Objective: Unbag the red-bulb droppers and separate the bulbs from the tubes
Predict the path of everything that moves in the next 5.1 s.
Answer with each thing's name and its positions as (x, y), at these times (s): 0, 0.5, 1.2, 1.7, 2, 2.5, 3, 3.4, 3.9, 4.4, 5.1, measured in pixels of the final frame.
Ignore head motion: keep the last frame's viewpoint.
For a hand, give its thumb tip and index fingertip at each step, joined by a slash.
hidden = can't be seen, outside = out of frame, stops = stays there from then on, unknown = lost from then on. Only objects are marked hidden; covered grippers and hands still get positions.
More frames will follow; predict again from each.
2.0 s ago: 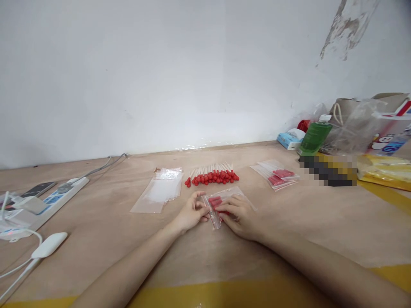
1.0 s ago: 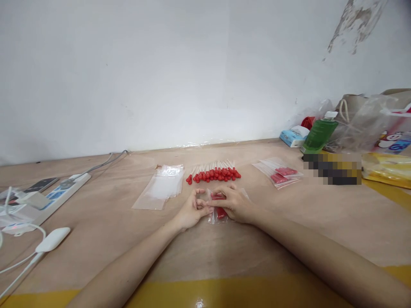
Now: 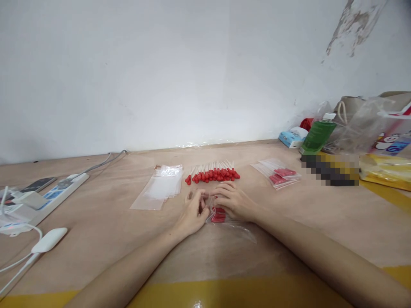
clear zip bag: (228, 218) (225, 207) (221, 203) (219, 201) (220, 200) (217, 200) (216, 200) (217, 200) (217, 200) (219, 199) (222, 199)
red-bulb droppers: hidden hidden hidden hidden (214, 200) (208, 200) (149, 172) (183, 176) (187, 177) stops
left hand: (207, 208)/(211, 197) (203, 208)/(210, 203) (214, 213)/(219, 204) (212, 209)/(214, 202) (207, 204)/(211, 201) (205, 202)/(204, 200) (151, 176)/(151, 172) (182, 178)/(185, 179) (201, 197)/(205, 196) (211, 202)/(210, 190) (212, 200)/(212, 197)
right hand: (219, 204)/(213, 207) (224, 222)/(217, 200) (229, 207)/(225, 200) (228, 208)/(225, 201) (228, 208)/(224, 199) (229, 208)/(224, 198) (230, 208)/(224, 199) (229, 208)/(224, 199) (229, 209)/(224, 198) (231, 210)/(227, 202) (232, 209)/(228, 203)

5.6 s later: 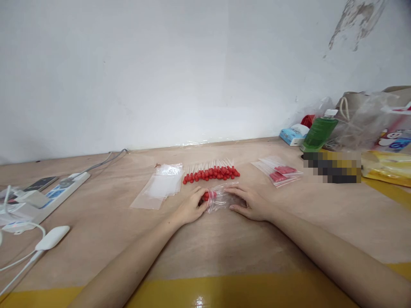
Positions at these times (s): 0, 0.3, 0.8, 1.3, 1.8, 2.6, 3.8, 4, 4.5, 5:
clear zip bag: (220, 198) (220, 198) (218, 198) (217, 197) (217, 198) (217, 197) (169, 169) (154, 181) (152, 191) (152, 192)
clear zip bag: (278, 170) (278, 170) (278, 170) (278, 170) (278, 170) (278, 170) (274, 170) (278, 169) (277, 171) (268, 175)
bunch of red-bulb droppers: (210, 197) (208, 196) (159, 168) (193, 170) (187, 173) (189, 175) hidden hidden hidden hidden
left hand: (210, 201)/(213, 195) (210, 199)/(211, 195) (160, 169)/(160, 166) (197, 172)/(195, 170) (184, 172)/(186, 171) (193, 175)/(195, 172) (161, 176)/(157, 176) (148, 184)/(141, 180) (152, 181)/(143, 175) (185, 186)/(182, 179)
right hand: (232, 208)/(224, 191) (232, 208)/(224, 192) (233, 207)/(225, 195) (232, 208)/(225, 195) (232, 208)/(225, 196) (232, 208)/(224, 196) (285, 176)/(276, 164) (298, 178)/(289, 169) (292, 176)/(298, 177) (275, 159)/(276, 162)

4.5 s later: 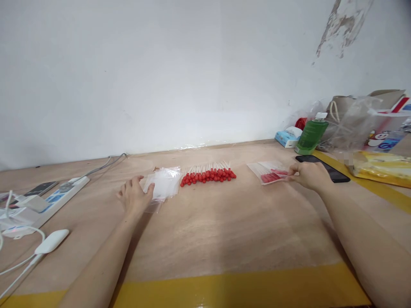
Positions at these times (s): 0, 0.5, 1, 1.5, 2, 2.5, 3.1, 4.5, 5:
clear zip bag: (272, 172) (262, 176) (206, 210) (202, 211) (207, 211) (205, 209) (206, 206) (209, 206) (209, 206)
bunch of red-bulb droppers: hidden hidden hidden hidden hidden hidden (209, 203) (238, 187) (241, 165)
left hand: (151, 184)/(142, 178) (182, 188)/(180, 181) (201, 205)/(200, 196) (210, 203)/(220, 201) (212, 203)/(218, 205) (204, 200)/(208, 187) (205, 213)/(205, 194) (205, 214)/(205, 198) (205, 213)/(206, 199)
right hand: (287, 177)/(292, 178) (267, 161)/(269, 163) (221, 200)/(224, 195) (212, 206)/(218, 193) (214, 204)/(218, 192) (219, 203)/(215, 203) (212, 210)/(215, 198) (246, 183)/(243, 181) (246, 169)/(241, 165)

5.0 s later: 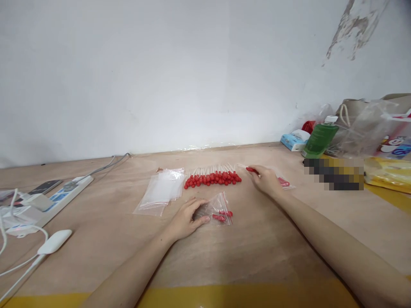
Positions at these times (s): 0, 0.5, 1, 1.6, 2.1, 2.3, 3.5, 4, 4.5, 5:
clear zip bag: (215, 210) (215, 211) (213, 210) (214, 210) (215, 210) (214, 211) (211, 211) (204, 207) (199, 214) (162, 185)
clear zip bag: (277, 178) (277, 178) (277, 178) (277, 178) (277, 178) (277, 178) (277, 178) (277, 178) (273, 179) (273, 164)
bunch of red-bulb droppers: (248, 169) (241, 175) (241, 175) (241, 175) (241, 175) (241, 175) (241, 175) hidden hidden hidden
bunch of red-bulb droppers: (218, 216) (218, 216) (217, 215) (217, 212) (218, 209) (217, 208) (266, 158) (246, 174) stops
left hand: (209, 218)/(210, 203) (209, 219)/(209, 201) (206, 214)/(210, 201) (209, 216)/(211, 199) (209, 217)/(212, 201) (209, 217)/(212, 200) (209, 214)/(216, 202) (196, 202)/(193, 196) (197, 210)/(192, 206) (159, 188)/(150, 181)
right hand: (251, 172)/(247, 168) (247, 180)/(247, 176) (226, 220)/(223, 215) (222, 216)/(227, 215) (224, 214)/(229, 212) (220, 210)/(227, 210) (269, 153)/(267, 152) (248, 177)/(243, 175) (273, 181)/(281, 174) (275, 158)/(279, 161)

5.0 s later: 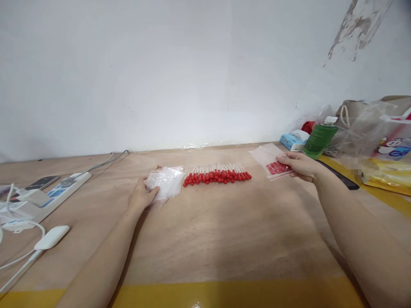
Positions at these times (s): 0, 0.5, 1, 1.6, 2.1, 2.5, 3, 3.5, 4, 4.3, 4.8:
clear zip bag: (272, 162) (220, 223) (216, 208) (217, 214) (216, 211) (214, 206) (217, 204) (216, 200) stops
pair of red-bulb droppers: hidden hidden hidden hidden hidden hidden hidden (218, 201) (229, 196) (267, 159) (245, 168)
left hand: (158, 186)/(148, 179) (210, 229)/(214, 205) (209, 215)/(212, 199) (223, 201)/(229, 202) (220, 200)/(225, 204) (212, 193)/(222, 195) (213, 218)/(216, 196) (212, 215)/(215, 195) (212, 214)/(216, 196) stops
right hand: (275, 157)/(278, 161) (223, 215)/(218, 208) (225, 210)/(223, 200) (222, 208)/(225, 197) (222, 203)/(228, 205) (223, 199)/(227, 198) (224, 208)/(222, 206) (222, 205)/(225, 200) (233, 193)/(234, 189) (274, 158)/(270, 155) (249, 173)/(244, 170)

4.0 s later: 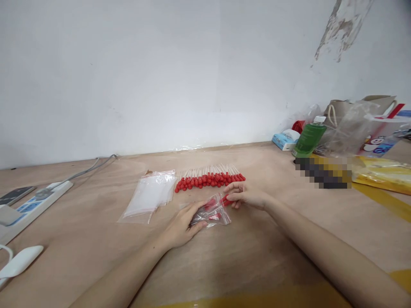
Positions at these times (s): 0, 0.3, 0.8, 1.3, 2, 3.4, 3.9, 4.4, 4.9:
pair of red-bulb droppers: (223, 202) (260, 162) (239, 171) (239, 175) stops
bunch of red-bulb droppers: hidden (209, 206) (209, 206) (209, 206) (209, 208) (210, 211) (211, 211) (220, 211) (246, 186)
right hand: (227, 198)/(227, 193) (267, 161)/(263, 158) (242, 175)/(238, 172) (242, 177)/(241, 177) (219, 210)/(218, 206) (218, 217)/(215, 207) (216, 211)/(218, 210) (225, 217)/(225, 209) (254, 183)/(251, 179)

